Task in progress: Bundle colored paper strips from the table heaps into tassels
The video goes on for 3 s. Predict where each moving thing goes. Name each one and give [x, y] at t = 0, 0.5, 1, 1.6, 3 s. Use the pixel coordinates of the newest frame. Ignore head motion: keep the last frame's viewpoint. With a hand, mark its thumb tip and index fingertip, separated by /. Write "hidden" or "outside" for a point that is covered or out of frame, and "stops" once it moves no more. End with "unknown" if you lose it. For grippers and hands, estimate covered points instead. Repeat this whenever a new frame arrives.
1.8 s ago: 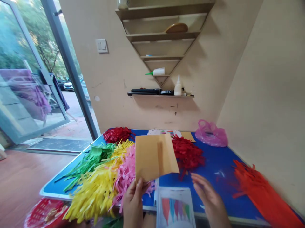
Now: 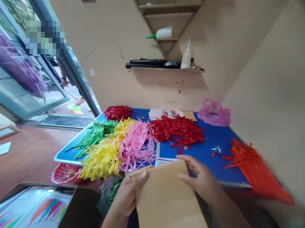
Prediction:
brown cardboard sheet: [168, 196] [166, 205] [166, 192] [169, 123] [169, 123]
clear packet with tassel picture card: [165, 162] [164, 165] [167, 178] [170, 194] [184, 178]
left hand: [147, 173]/[152, 167] [154, 173]/[158, 170] [147, 158]/[151, 156] [171, 169]/[170, 163] [193, 200]/[197, 189]
right hand: [178, 173]/[176, 156] [169, 171]/[160, 171] [176, 163]/[174, 135] [177, 165]/[181, 142] [204, 189]/[200, 195]

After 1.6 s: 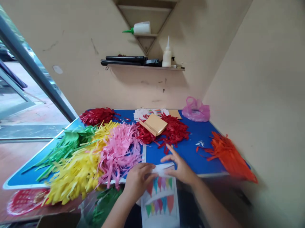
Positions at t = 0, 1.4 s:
clear packet with tassel picture card: [160, 198] [172, 178]
left hand: [158, 174]/[157, 167] [180, 205]/[183, 192]
right hand: [163, 169]/[167, 143] [190, 192]/[187, 198]

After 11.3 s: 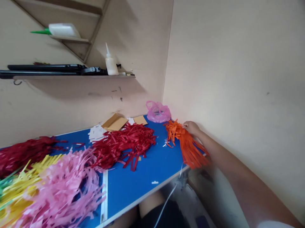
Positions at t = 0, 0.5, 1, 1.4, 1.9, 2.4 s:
orange fringed paper sheet: [187, 138] [182, 121] [130, 168] [112, 210] [118, 208] [117, 200]
right hand: [181, 126]/[182, 126] [184, 97]/[184, 97] [126, 161]/[123, 167] [104, 214]/[104, 201] unknown

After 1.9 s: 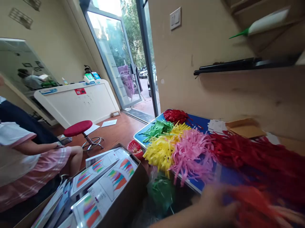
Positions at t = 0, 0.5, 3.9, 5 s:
orange fringed paper sheet: [252, 204] [249, 197] [263, 213] [261, 205]
left hand: [241, 206]/[240, 191] [233, 182]/[239, 193] outside/[275, 227] [243, 189]/[243, 190]

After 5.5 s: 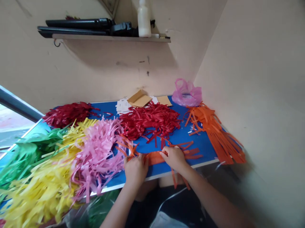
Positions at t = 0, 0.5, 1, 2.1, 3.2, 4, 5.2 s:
left hand: [145, 156]/[144, 156] [146, 157]/[143, 157] [150, 167]/[151, 162] [145, 156]/[142, 161] [144, 158]/[146, 159] [142, 157]/[142, 159] [148, 157]/[150, 159]
right hand: [161, 151]/[164, 155] [161, 152]/[163, 155] [167, 162]/[160, 160] [160, 151]/[164, 153] [156, 159]/[159, 156] [163, 153]/[167, 154] [157, 155]/[159, 157]

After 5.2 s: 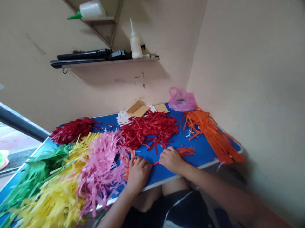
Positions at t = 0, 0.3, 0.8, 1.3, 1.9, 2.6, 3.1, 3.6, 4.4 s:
orange fringed paper sheet: [155, 163] [155, 165] [156, 164] [157, 174] [165, 199] [159, 202] hidden hidden [156, 206]
small white twist tie: hidden hidden hidden hidden hidden hidden [188, 136] [177, 156] hidden
left hand: [150, 164]/[152, 166] [147, 168]/[147, 169] [148, 165]/[153, 165] [153, 172]/[155, 172] [158, 197]/[162, 192] [159, 198]/[162, 192] unknown
right hand: [159, 161]/[161, 163] [163, 161]/[165, 162] [163, 160]/[161, 160] [160, 175]/[162, 175] [163, 193]/[166, 197] [167, 162]/[166, 162] [185, 132]/[186, 131] [178, 152]/[176, 153] [161, 201]/[160, 200]

